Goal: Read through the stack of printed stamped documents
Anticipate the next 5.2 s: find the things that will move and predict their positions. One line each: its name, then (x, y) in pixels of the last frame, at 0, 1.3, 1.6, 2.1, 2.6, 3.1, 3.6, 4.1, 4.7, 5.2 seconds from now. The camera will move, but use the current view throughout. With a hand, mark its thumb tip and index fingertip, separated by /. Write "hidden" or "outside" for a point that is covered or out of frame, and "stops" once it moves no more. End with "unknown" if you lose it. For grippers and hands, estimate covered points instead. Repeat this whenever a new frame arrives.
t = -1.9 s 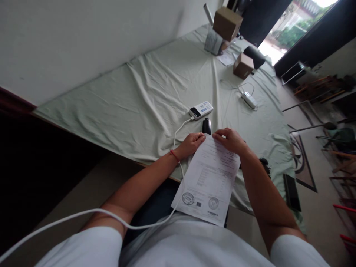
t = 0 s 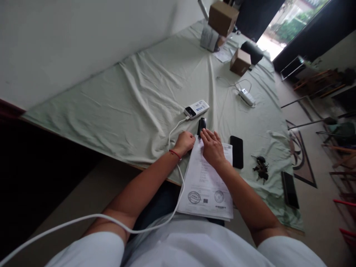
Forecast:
stack of printed stamped documents: (207, 178) (210, 170) (214, 166) (211, 166) (214, 176) (210, 191) (205, 164) (207, 166) (223, 144) (220, 172)
left hand: (194, 139)/(195, 144) (191, 138)/(189, 142) (185, 136)/(186, 140) (160, 141)/(163, 145) (161, 142)/(165, 147) (203, 184)/(205, 173) (182, 171)/(184, 170) (190, 174)/(189, 171) (201, 161)/(200, 151) (201, 173)/(189, 174)
right hand: (206, 145)/(198, 133) (232, 173)/(226, 171) (236, 172)/(229, 168) (232, 172)/(226, 170) (239, 173)/(241, 176) (205, 166)/(206, 169) (262, 164)/(253, 154) (219, 175)/(219, 168) (228, 163)/(229, 153) (302, 181)/(329, 162)

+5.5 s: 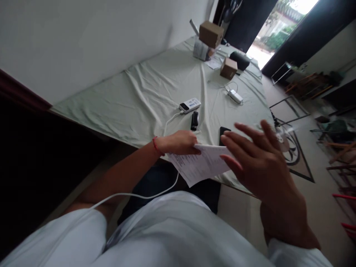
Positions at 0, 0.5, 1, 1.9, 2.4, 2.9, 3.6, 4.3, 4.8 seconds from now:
stack of printed stamped documents: (203, 161) (220, 152) (223, 127) (217, 131) (216, 143) (214, 156) (205, 161) (204, 166) (200, 163)
left hand: (200, 152)/(191, 154) (184, 134)/(180, 140) (174, 200)/(162, 206) (194, 137)/(192, 132) unknown
right hand: (230, 155)/(221, 142) (242, 154)/(244, 156) (232, 145)/(232, 143) (219, 146)/(217, 145) unknown

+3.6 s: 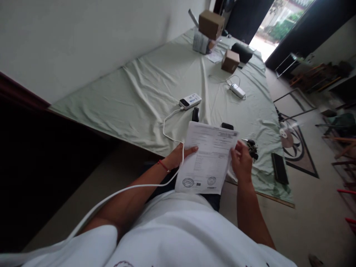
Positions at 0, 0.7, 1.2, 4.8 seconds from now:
stack of printed stamped documents: (206, 158) (205, 163) (201, 160) (197, 156)
left hand: (199, 148)/(201, 145) (200, 147)/(202, 151) (197, 144)/(198, 154) (189, 133)/(187, 138)
right hand: (233, 148)/(235, 139) (198, 124)/(198, 129) (189, 122)/(193, 129) (200, 126)/(196, 118)

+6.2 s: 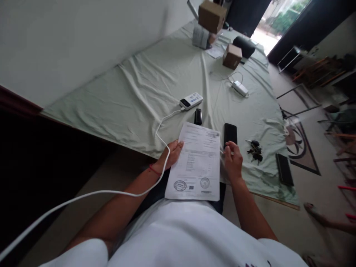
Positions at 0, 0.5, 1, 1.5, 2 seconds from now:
stack of printed stamped documents: (196, 161) (195, 155) (200, 152) stops
left hand: (186, 141)/(187, 147) (180, 141)/(184, 142) (189, 149)/(189, 150) stops
right hand: (228, 146)/(228, 141) (216, 155)/(209, 153) (220, 156)/(214, 153) stops

